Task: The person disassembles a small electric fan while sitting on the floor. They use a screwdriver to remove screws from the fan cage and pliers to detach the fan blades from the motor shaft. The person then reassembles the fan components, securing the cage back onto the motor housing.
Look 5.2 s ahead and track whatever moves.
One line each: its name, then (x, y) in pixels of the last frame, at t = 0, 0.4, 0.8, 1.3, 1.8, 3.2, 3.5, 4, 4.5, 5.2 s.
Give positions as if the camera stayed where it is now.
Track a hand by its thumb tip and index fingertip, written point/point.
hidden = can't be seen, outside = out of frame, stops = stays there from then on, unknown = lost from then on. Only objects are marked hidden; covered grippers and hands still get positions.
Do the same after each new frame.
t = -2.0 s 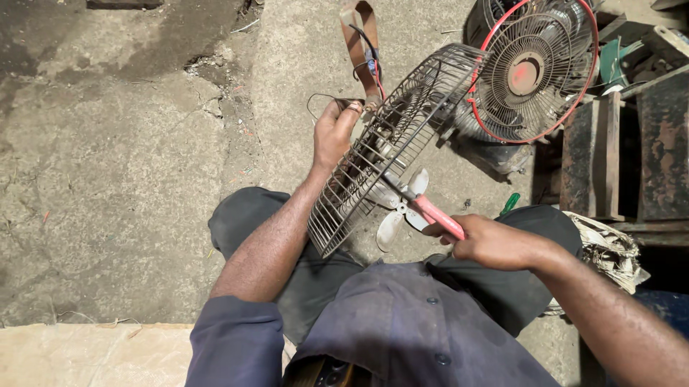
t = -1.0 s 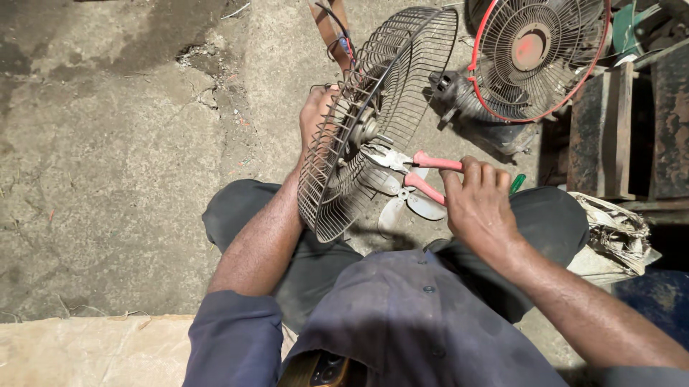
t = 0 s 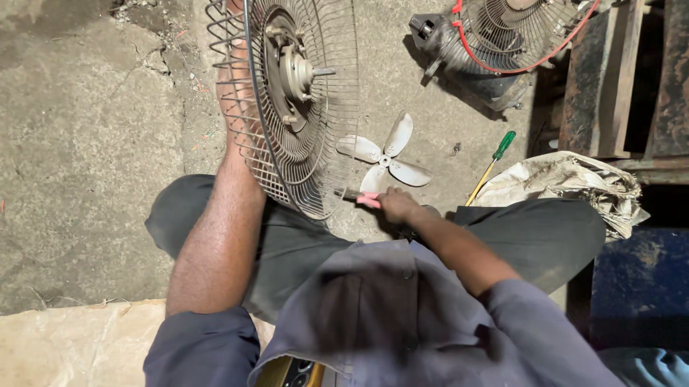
wire fan cage with motor: (289, 75) (285, 72) (293, 60) (305, 82) (357, 110) (406, 127) (393, 119) (399, 128) stops
pliers with pink handles: (364, 199) (356, 216) stops
four-bladed metal fan propeller: (384, 160) (386, 159) (410, 137) outside (511, 18) stops
left hand: (244, 54)/(265, 43) (247, 41)/(281, 30) (254, 46)/(282, 41) (269, 52)/(288, 47) (315, 81)/(334, 80) (372, 116)/(355, 78) (343, 91)/(336, 73) (359, 101)/(344, 81) (363, 106)/(348, 85) (358, 103)/(344, 84)
right hand: (382, 216)/(379, 203) (374, 189)/(378, 192) (397, 164)/(399, 161) (489, 48)/(499, 34) (354, 142)/(353, 108) (430, 104)/(419, 97) (405, 112)/(404, 93) (403, 110)/(405, 98) (405, 103)/(396, 100) (399, 115)/(402, 103)

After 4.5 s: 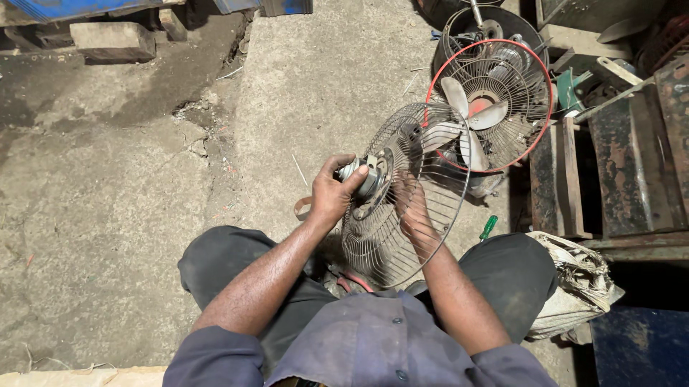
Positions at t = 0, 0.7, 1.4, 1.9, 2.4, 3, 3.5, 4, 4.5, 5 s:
wire fan cage with motor: (394, 190) (390, 192) (388, 192) (386, 191) (384, 191) (385, 196) (386, 197) (388, 205) (373, 219) (356, 230)
left hand: (365, 172)/(353, 159) (361, 170)/(350, 158) (357, 169)/(350, 161) (355, 167)/(349, 160) (353, 166)/(348, 162) (359, 172)/(351, 162) (361, 173)/(355, 164) (354, 174)/(354, 173) (348, 184)/(343, 188) (335, 201)/(329, 205)
right hand: (394, 175)/(388, 173) (390, 184)/(392, 175) (391, 186)/(393, 175) (396, 179)/(394, 174) (393, 179)/(391, 175) (388, 184)/(387, 184) (390, 188)/(388, 185) (387, 197)/(384, 195) (372, 218)/(368, 216) (363, 222)/(358, 221)

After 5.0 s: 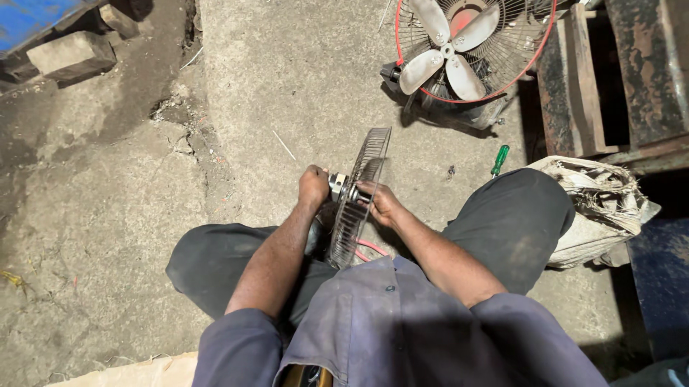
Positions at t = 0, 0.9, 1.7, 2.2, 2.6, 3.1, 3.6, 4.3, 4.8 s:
wire fan cage with motor: (354, 193) (332, 199) (328, 186) (319, 171) (314, 173) (315, 177) (318, 172) (344, 149) (352, 147)
long thin metal screw: hidden hidden hidden (421, 177) (409, 167) stops
left hand: (325, 168)/(321, 173) (283, 180)/(283, 185) (360, 163)/(353, 140) (312, 151)/(292, 127) (306, 148)/(287, 127) (306, 140)/(290, 128) (285, 138)/(288, 136) (291, 156)/(287, 151) (341, 170)/(311, 125)
right hand: (359, 184)/(354, 183) (360, 175)/(353, 180) (373, 151)/(362, 168) (419, 174)/(416, 173) (416, 167)/(414, 164) (360, 204)/(356, 197) (300, 242)/(310, 219) (398, 135)/(385, 142) (443, 129)/(423, 136)

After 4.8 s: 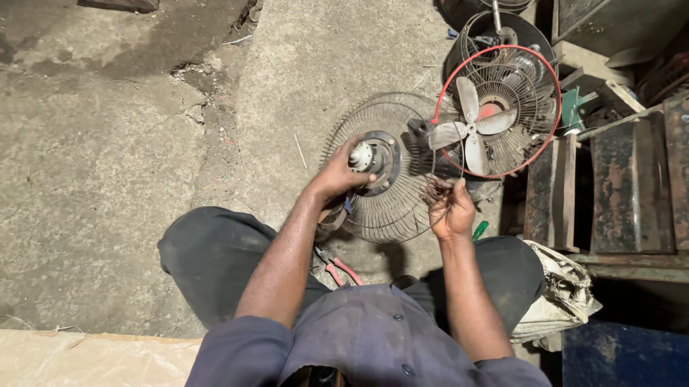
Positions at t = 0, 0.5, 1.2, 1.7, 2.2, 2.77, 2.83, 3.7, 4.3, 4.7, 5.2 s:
wire fan cage with motor: (385, 166) (344, 152) (312, 153) (320, 154) (328, 152) (350, 155) (353, 157) (361, 171) (364, 173) (360, 166) (355, 161)
pliers with pink handles: (337, 268) (337, 268) (336, 247) (347, 242) (439, 215) (395, 187) (394, 188) (394, 199) (396, 205) (390, 199) (384, 194)
left hand: (372, 180)/(357, 136) (316, 135)/(323, 140) (302, 140)/(316, 137) (312, 139)/(325, 140) (311, 130)/(325, 133) (319, 133)/(328, 137) (323, 133)/(328, 138) (340, 137)/(341, 143) (347, 138)/(346, 145) (336, 134)/(337, 147) (329, 133)/(331, 148)
right hand: (463, 179)/(446, 179) (428, 151)/(412, 152) (335, 263)/(343, 244) (351, 259)/(353, 246) (435, 262)/(425, 244) (431, 217)/(416, 193) (430, 218)/(416, 195) (421, 227)/(413, 209) (419, 234)/(408, 212) (415, 225)/(405, 208) (411, 220)/(404, 203)

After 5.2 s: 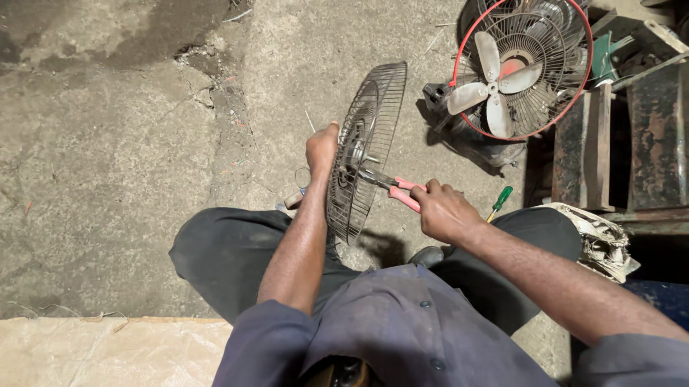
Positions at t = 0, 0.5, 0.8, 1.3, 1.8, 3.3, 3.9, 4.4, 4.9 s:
pliers with pink handles: (397, 188) (414, 176) (399, 179) (393, 184) (391, 177) (402, 180) (399, 168) (411, 206) (413, 206)
left hand: (334, 124)/(337, 140) (327, 122)/(333, 140) (326, 122)/(332, 129) (333, 117)/(339, 117) (330, 120)/(333, 123) (340, 116)/(345, 113) (338, 118)/(342, 118) (335, 117)/(344, 116) (344, 120)/(351, 118)
right hand: (427, 211)/(418, 194) (428, 193)/(429, 184) (436, 204)/(422, 186) (437, 212)/(414, 192) (434, 193)/(430, 176) (446, 234)/(410, 217) (434, 208)/(437, 194) (442, 248)/(407, 223) (440, 231)/(429, 215)

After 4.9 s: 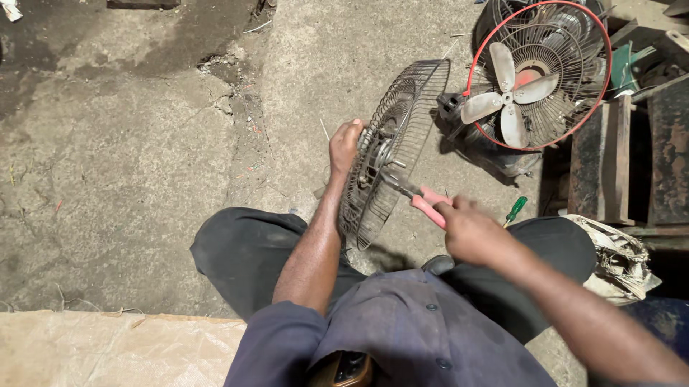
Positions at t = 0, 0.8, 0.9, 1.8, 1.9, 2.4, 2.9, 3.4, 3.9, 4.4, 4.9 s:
wire fan cage with motor: (386, 153) (365, 153) (368, 156) (403, 197) (403, 197) (409, 189) (417, 183) (422, 178) (423, 175) (424, 177) (412, 186)
pliers with pink handles: (420, 198) (424, 202) (421, 228) stops
left hand: (356, 125)/(364, 123) (333, 137)/(339, 134) (334, 136)/(341, 135) (380, 181)/(375, 164) (379, 182)/(374, 165) (380, 178)/(376, 160) (392, 176)/(385, 151) (396, 175)/(390, 147) (398, 174)/(392, 147) (398, 173)/(392, 146) (385, 174)/(379, 154)
right hand: (451, 234)/(440, 217) (401, 217)/(405, 215) (407, 207)/(413, 201) (390, 221)/(385, 208) (388, 223)/(387, 212) (396, 216)/(389, 204) (400, 200)/(392, 190) (401, 203)/(395, 188) (413, 188)/(400, 180) (411, 186)/(399, 181) (395, 210)/(389, 193)

